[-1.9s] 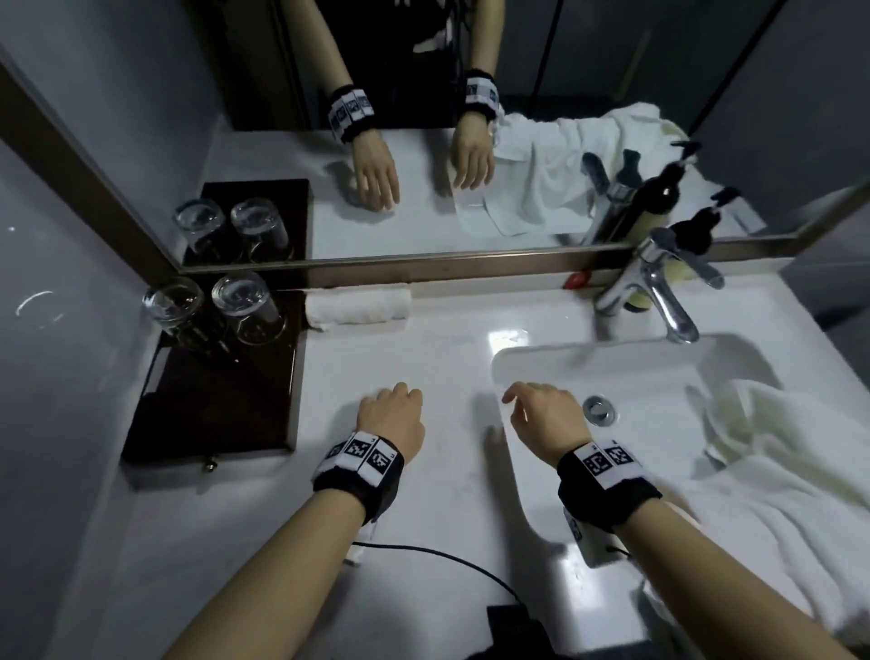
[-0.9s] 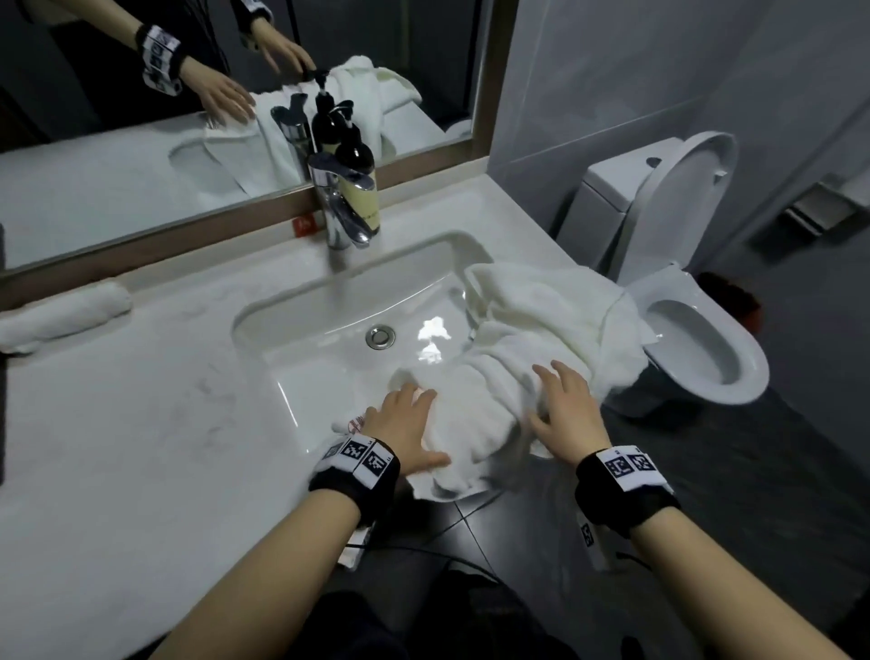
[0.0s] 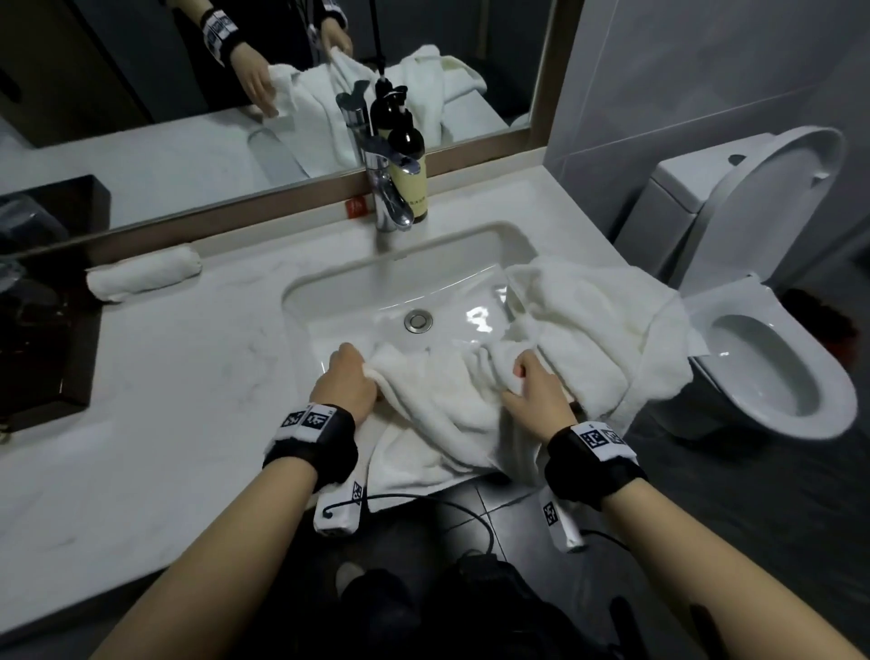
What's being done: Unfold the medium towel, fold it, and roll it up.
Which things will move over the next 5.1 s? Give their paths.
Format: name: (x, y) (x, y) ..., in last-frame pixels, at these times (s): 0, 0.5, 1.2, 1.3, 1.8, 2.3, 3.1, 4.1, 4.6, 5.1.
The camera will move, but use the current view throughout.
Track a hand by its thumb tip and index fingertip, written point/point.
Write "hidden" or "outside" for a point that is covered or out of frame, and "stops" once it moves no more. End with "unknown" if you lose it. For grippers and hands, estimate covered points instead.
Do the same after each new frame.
medium white towel with red lettering: (438, 408) (335, 384) (201, 460) (190, 461) (39, 460) outside (84, 488) (134, 394) (140, 405) (57, 431)
left hand: (363, 381)/(360, 364) (175, 359)/(187, 330) (160, 510)/(169, 441) (180, 487)/(158, 433) (37, 471)/(44, 437) (90, 506)/(96, 470) (111, 433)/(130, 423) (58, 362)/(61, 334) (89, 420)/(87, 399) (56, 508)/(76, 495)
right hand: (505, 395)/(515, 379) (410, 332)/(410, 287) (366, 445)/(359, 383) (383, 429)/(367, 394) (288, 401)/(269, 383) (225, 476)/(238, 409) (303, 412)/(319, 382) (297, 336)/(293, 301) (292, 381)/(298, 347) (169, 463)/(171, 461)

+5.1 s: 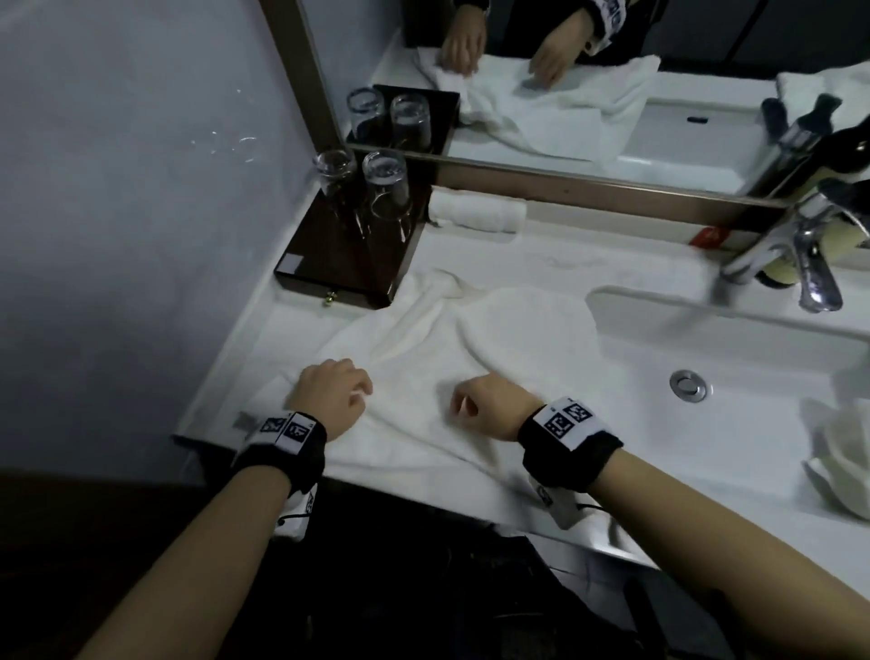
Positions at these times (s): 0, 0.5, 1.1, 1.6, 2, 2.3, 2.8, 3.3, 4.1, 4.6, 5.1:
medium white towel with red lettering: (449, 370) (430, 399) (430, 400) (454, 397) (466, 404) (466, 410) (422, 417) (391, 392) (353, 395) (383, 397) (387, 404)
left hand: (357, 394)/(369, 390) (312, 448)/(328, 449) (277, 441)/(294, 433) (394, 480)/(409, 453) (395, 469)/(400, 458) (393, 481)/(403, 468) (368, 497)/(381, 465) (247, 450)/(242, 414) (276, 400)/(266, 375) (293, 409)/(285, 397) (286, 399)/(286, 389)
right hand: (459, 419)/(455, 414) (384, 485)/(387, 454) (499, 545)/(505, 513) (609, 539)/(663, 530) (764, 561)/(747, 528) (712, 506)/(712, 522) (562, 394)/(571, 403) (438, 435)/(442, 427) (372, 405)/(372, 399) (311, 455)/(306, 443) (313, 439)/(298, 403)

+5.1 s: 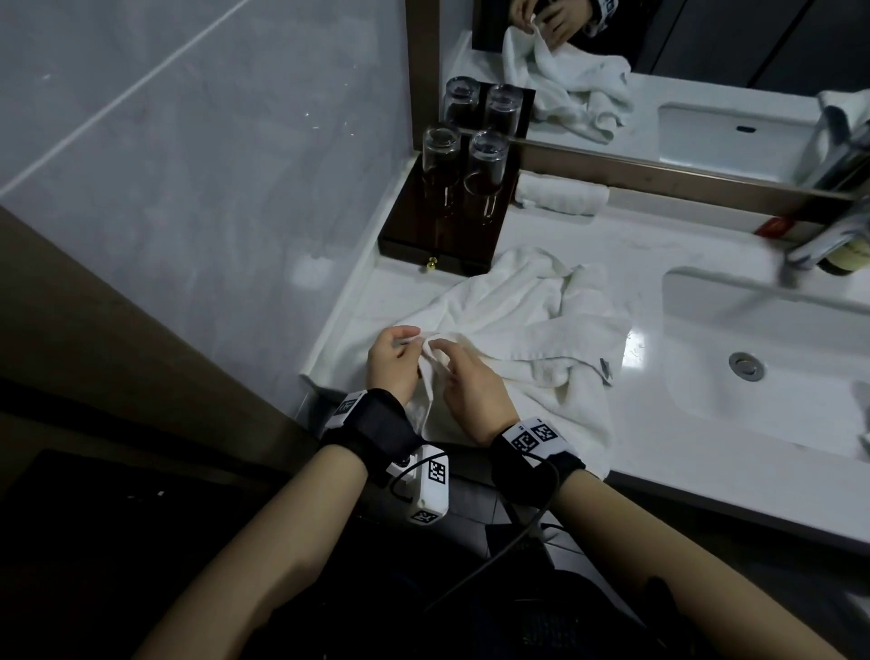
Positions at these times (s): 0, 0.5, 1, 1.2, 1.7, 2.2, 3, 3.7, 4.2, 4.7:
medium white towel with red lettering: (517, 347) (517, 350) (495, 345) (506, 346) (523, 360) (584, 325) (625, 270) (595, 336) (592, 349) (590, 347)
left hand: (418, 341)/(419, 331) (422, 345)/(412, 339) (358, 346)/(384, 335) (365, 346)/(390, 337) (401, 374)/(417, 368) (448, 318)/(480, 301) (485, 279)/(507, 267) (467, 391)/(480, 390) (461, 403)/(469, 403) (484, 348)/(476, 327)
right hand: (447, 376)/(432, 344) (452, 394)/(438, 352) (591, 427)/(595, 402) (615, 427)/(616, 423) (629, 431)/(623, 427) (722, 389)/(709, 361) (755, 364)/(733, 337) (697, 456)/(707, 448) (699, 448)/(685, 420) (707, 397)/(697, 378)

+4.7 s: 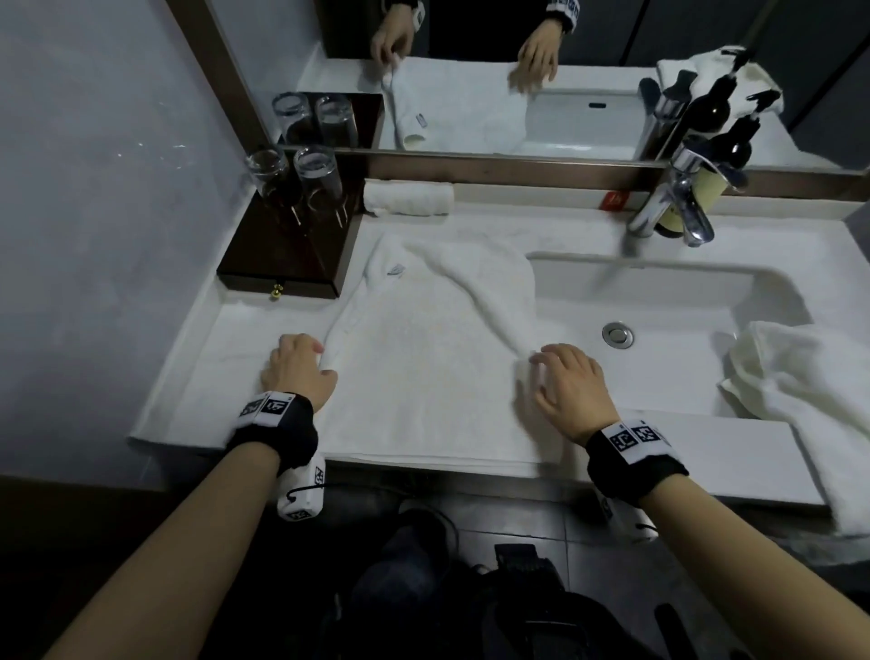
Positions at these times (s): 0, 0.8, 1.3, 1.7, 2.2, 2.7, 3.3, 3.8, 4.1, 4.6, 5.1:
medium white towel with red lettering: (428, 354) (409, 329) (406, 335) (429, 336) (432, 349) (438, 354) (413, 337) (404, 344) (404, 334) (395, 324) (383, 319)
left hand: (325, 373)/(317, 353) (368, 320)/(401, 306) (364, 299)/(379, 298) (394, 313)/(386, 293) (420, 318)/(443, 322) (433, 320)/(421, 320) (407, 270)/(418, 247) (384, 310)/(388, 302) (375, 245)/(374, 247) (384, 244)/(381, 230) (350, 220)/(349, 221)
right hand: (537, 385)/(535, 365) (400, 277)/(441, 259) (426, 282)/(440, 289) (461, 329)/(472, 318) (450, 307)/(449, 320) (454, 322)/(460, 322) (428, 278)/(439, 270) (425, 292)/(422, 291) (443, 270)/(445, 274) (407, 258)/(412, 261) (357, 223)/(365, 229)

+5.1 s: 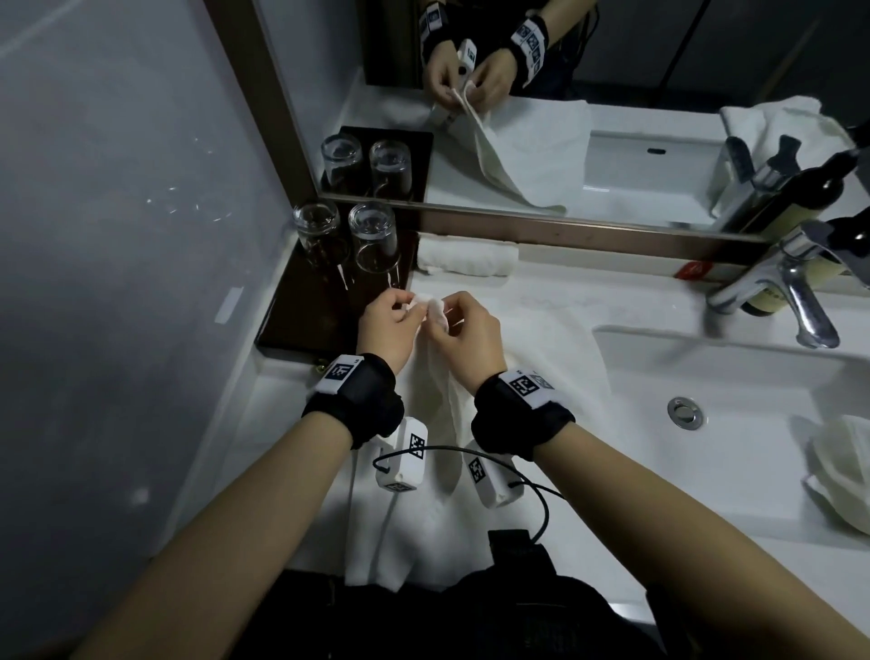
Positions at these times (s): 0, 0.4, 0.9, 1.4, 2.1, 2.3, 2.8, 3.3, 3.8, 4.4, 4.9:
medium white towel with red lettering: (455, 422) (456, 427) (466, 423) (481, 420) (492, 405) (502, 394) (502, 383) (500, 386) (505, 362) (507, 383) (511, 413)
left hand: (420, 301)/(415, 299) (411, 305)/(415, 311) (392, 294)/(396, 297) (367, 286)/(369, 288) (390, 268)/(391, 267) (409, 260)/(415, 252) (468, 311)/(480, 287) (426, 264)/(441, 250) (426, 239)/(437, 229) (410, 309)/(422, 300) (388, 440)/(406, 428)
right hand: (431, 308)/(439, 315) (434, 346)/(408, 320) (473, 316)/(474, 303) (569, 317)/(572, 316) (610, 295)/(607, 295) (629, 284)/(627, 287) (546, 325)/(534, 297) (613, 295)/(605, 288) (644, 271)/(638, 265) (672, 348)/(664, 334) (649, 463)/(625, 461)

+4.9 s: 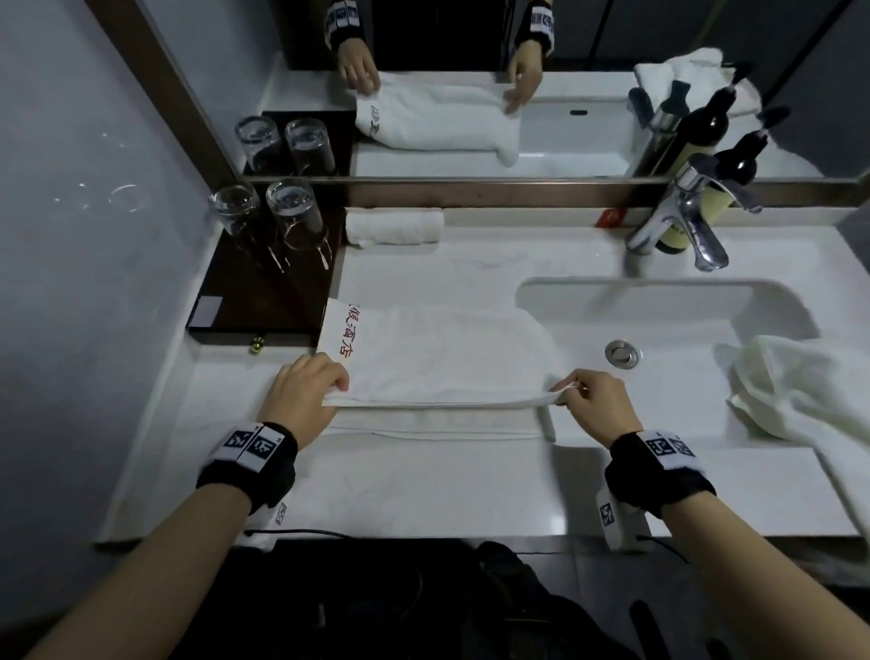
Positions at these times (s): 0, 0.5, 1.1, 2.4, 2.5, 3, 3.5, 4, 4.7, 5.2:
medium white towel with red lettering: (442, 365) (440, 371) (381, 376) (400, 375) (398, 374) (405, 381) (400, 384) (398, 389) (404, 395) (402, 409)
left hand: (325, 405)/(342, 391) (332, 421)/(347, 410) (332, 490)/(332, 476) (300, 414)/(288, 391) (309, 433)/(290, 413) (355, 456)/(333, 460) (360, 451)/(343, 446) (385, 524)/(348, 412) (338, 471)/(327, 456) (355, 532)/(333, 507)
right hand: (573, 394)/(552, 396) (541, 407)/(549, 407) (479, 300)/(465, 282) (482, 344)/(505, 334) (480, 334)/(501, 319) (445, 331)/(462, 324) (449, 403)/(460, 384) (451, 451)/(482, 467) (459, 461)/(465, 469) (444, 493)/(480, 466)

